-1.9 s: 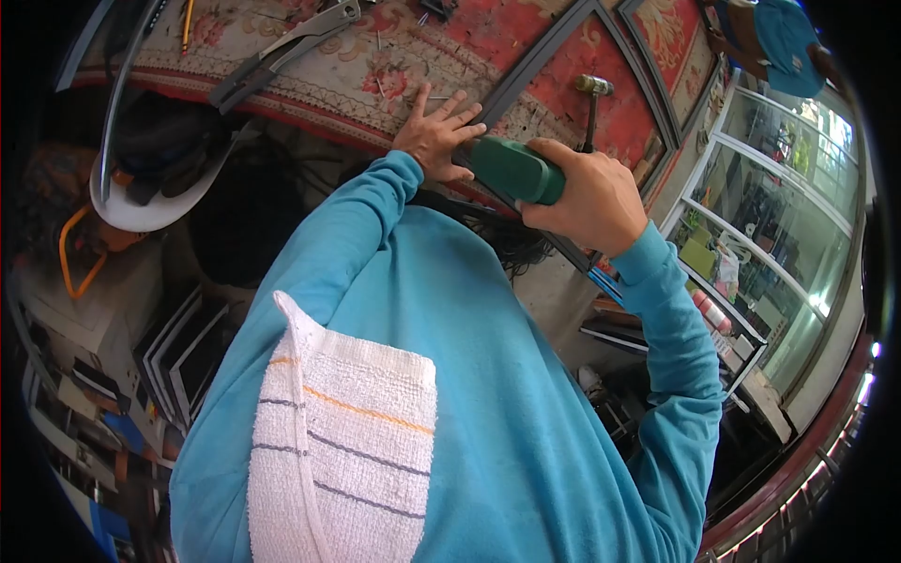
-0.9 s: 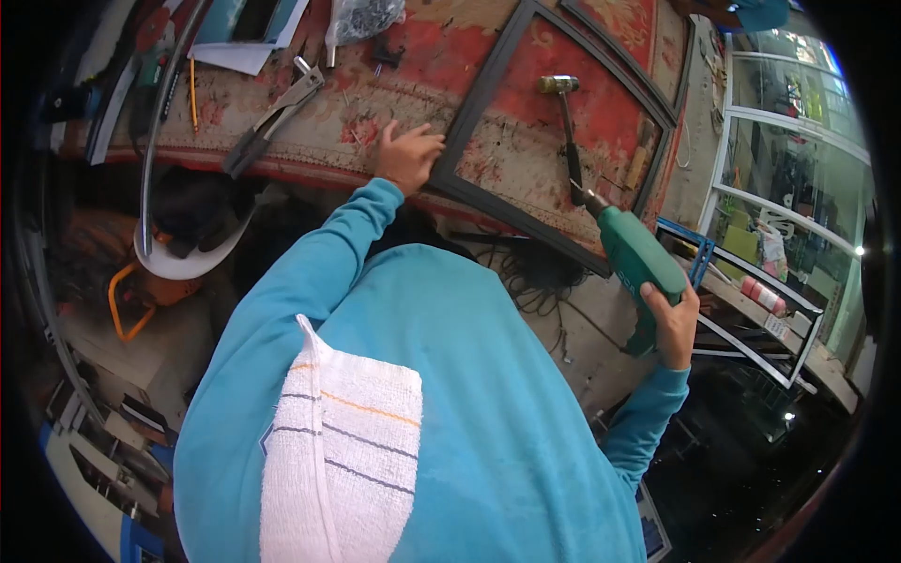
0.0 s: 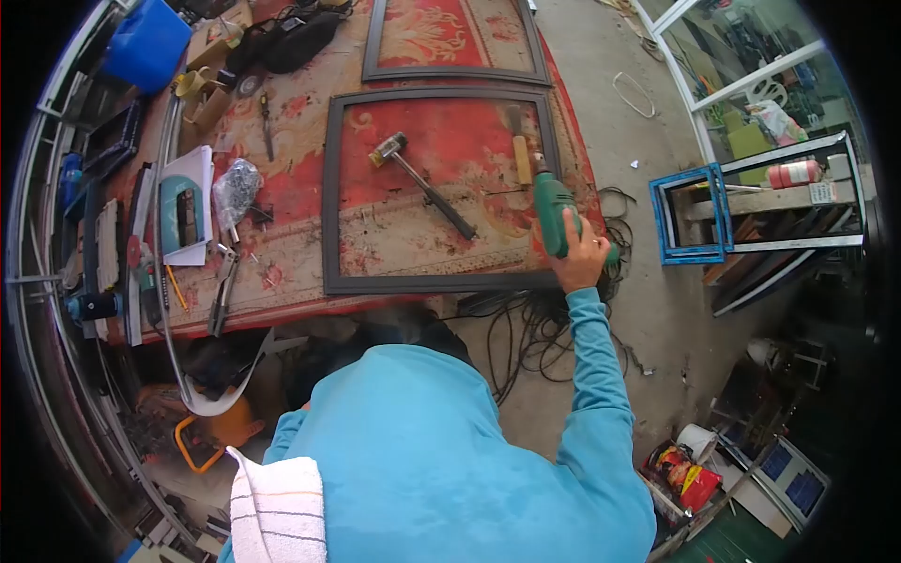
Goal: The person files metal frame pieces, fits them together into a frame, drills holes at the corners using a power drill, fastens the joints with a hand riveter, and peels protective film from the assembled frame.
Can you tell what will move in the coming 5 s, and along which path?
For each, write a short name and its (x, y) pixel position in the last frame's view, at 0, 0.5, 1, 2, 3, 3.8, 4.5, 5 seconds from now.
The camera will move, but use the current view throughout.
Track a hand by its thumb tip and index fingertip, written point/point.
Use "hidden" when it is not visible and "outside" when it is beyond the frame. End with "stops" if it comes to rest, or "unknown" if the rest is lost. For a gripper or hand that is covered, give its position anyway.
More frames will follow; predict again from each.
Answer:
green power drill: (558, 215) (512, 209) stops
thin-rimmed eyeglasses: hidden hidden hidden hidden (265, 301) (229, 318) (249, 317) (265, 267)
left hand: (327, 387)/(324, 383) (335, 372)/(342, 375) (274, 312)/(277, 308) unknown
right hand: (548, 246)/(566, 210) (510, 247)/(509, 205) (406, 334)/(403, 329) (473, 307)/(472, 317) (407, 411)/(411, 422) (447, 404)/(445, 417) (513, 395)/(507, 411) (299, 295)/(301, 257)

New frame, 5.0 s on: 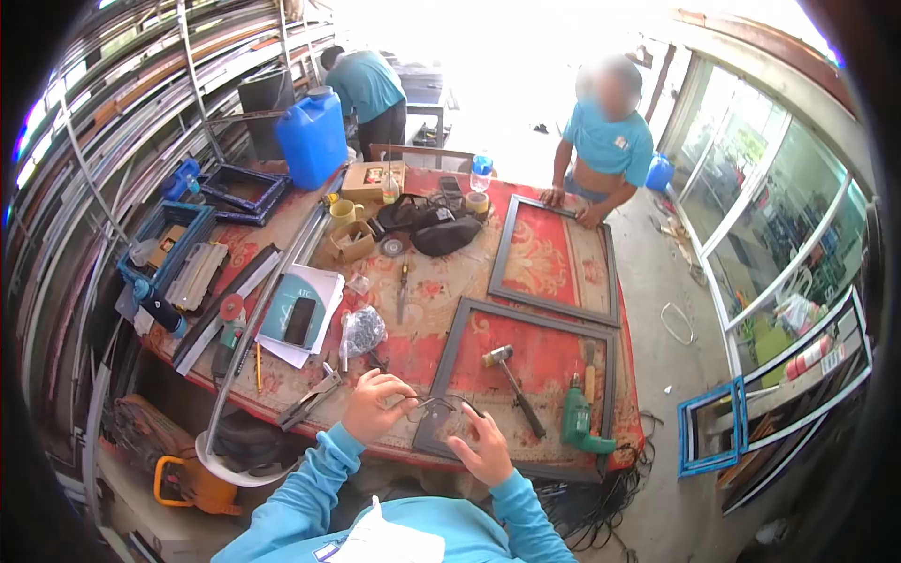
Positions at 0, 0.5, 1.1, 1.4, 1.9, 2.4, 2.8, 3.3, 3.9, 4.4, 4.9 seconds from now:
thin-rimmed eyeglasses: (432, 408) (410, 413) (671, 556) hidden hidden hidden hidden hidden hidden hidden hidden
left hand: (414, 403)/(409, 397) (357, 386)/(354, 379) outside outside (406, 505)/(405, 510) (364, 525)/(358, 530) (348, 406)/(345, 400) (355, 332)/(362, 326) (356, 332)/(356, 334) stops
right hand: (452, 436)/(463, 412) (505, 379)/(504, 376) unknown

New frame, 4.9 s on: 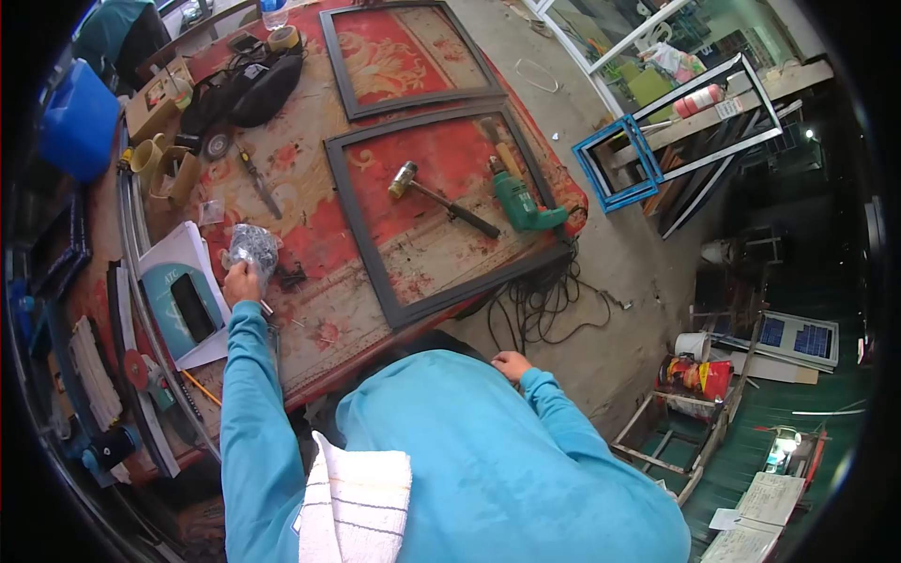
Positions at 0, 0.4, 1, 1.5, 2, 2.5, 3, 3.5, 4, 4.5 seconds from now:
left hand: (251, 263)/(246, 266) (230, 267)/(230, 272) (228, 293)/(230, 287) (236, 279)/(236, 269) (264, 345)/(267, 340) (332, 329)/(338, 323) (326, 295)/(332, 290) (361, 316)/(365, 312) (366, 354)/(374, 354) (288, 362)/(265, 367)
right hand: (489, 362)/(492, 361) (494, 297)/(495, 292) (474, 289)/(473, 283) (453, 287)/(448, 269) (426, 313)/(420, 294) (453, 290)/(456, 277) (431, 274)/(429, 243) unknown

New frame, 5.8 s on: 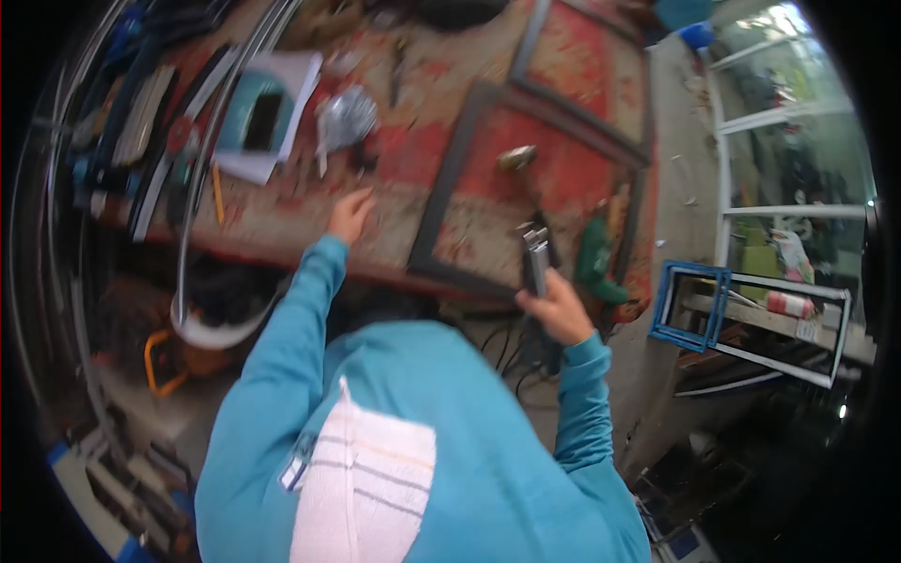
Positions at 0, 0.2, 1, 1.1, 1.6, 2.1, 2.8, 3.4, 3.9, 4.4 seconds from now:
metal hand riveter: (536, 270) (543, 271) (489, 280) (493, 282) (510, 291) (501, 289) (431, 269) (402, 252) (459, 291) (441, 296)
left hand: (370, 201)/(369, 188) (376, 201)/(376, 198) (435, 198)/(440, 196) (433, 199)/(437, 196) (439, 201)/(439, 196) (444, 198)/(443, 192) (416, 193)/(424, 191) (422, 226)/(424, 217) (434, 285)/(433, 234) (436, 278)/(431, 236)
right hand: (520, 297)/(525, 271) (539, 296)/(546, 263) (486, 313)/(471, 268) (488, 313)/(473, 266) (495, 324)/(480, 267) (494, 328)/(478, 263) (473, 328)/(446, 275) (442, 302)/(438, 274) (483, 321)/(480, 306) (459, 302)/(472, 313)

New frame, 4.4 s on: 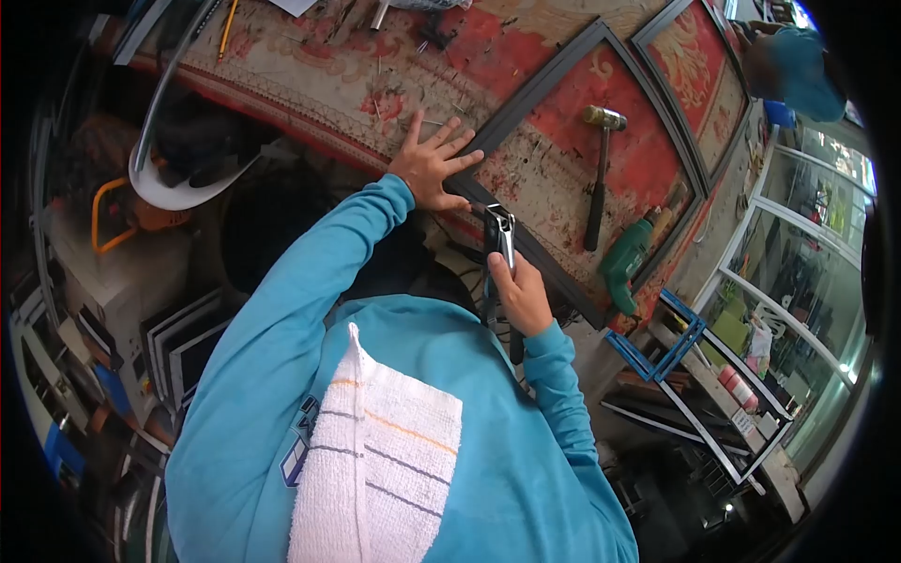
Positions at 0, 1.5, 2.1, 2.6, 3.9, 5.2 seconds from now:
metal hand riveter: (501, 251) (472, 218) (473, 219) (468, 229) (476, 228) (492, 321)
left hand: (463, 205)/(479, 155) (459, 195)/(479, 154) (457, 194)/(480, 152) (461, 195)/(480, 154) (468, 200)/(481, 154) (433, 126)/(436, 114)
right hand: (493, 253)/(496, 268) (458, 244)/(481, 239) (457, 237)/(476, 238) (455, 265)/(465, 253) (451, 245)/(467, 243) (493, 346)/(498, 326)

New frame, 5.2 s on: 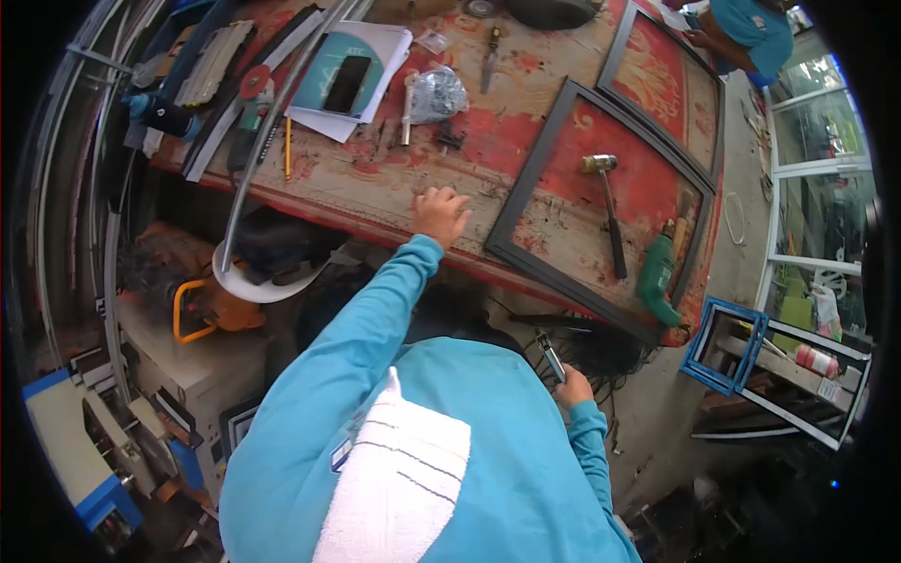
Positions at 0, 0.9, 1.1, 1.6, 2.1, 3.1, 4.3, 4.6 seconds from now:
metal hand riveter: (553, 362) (539, 329) (536, 333) (531, 333) (530, 330) (513, 336) (527, 316) (530, 307)
left hand: (466, 211)/(466, 201) (416, 170)/(414, 161) (404, 144)/(403, 137) (438, 157)/(433, 152) (411, 110)/(411, 109) (431, 110)/(428, 102) (479, 183)/(483, 184) (474, 186)/(474, 185)
right hand: (559, 383)/(560, 366) (553, 359)/(545, 335) (554, 364)/(547, 339) (547, 363)/(540, 340) (547, 360)/(539, 338) (530, 366)/(524, 346) (539, 351)/(533, 324) (540, 347)/(532, 316)

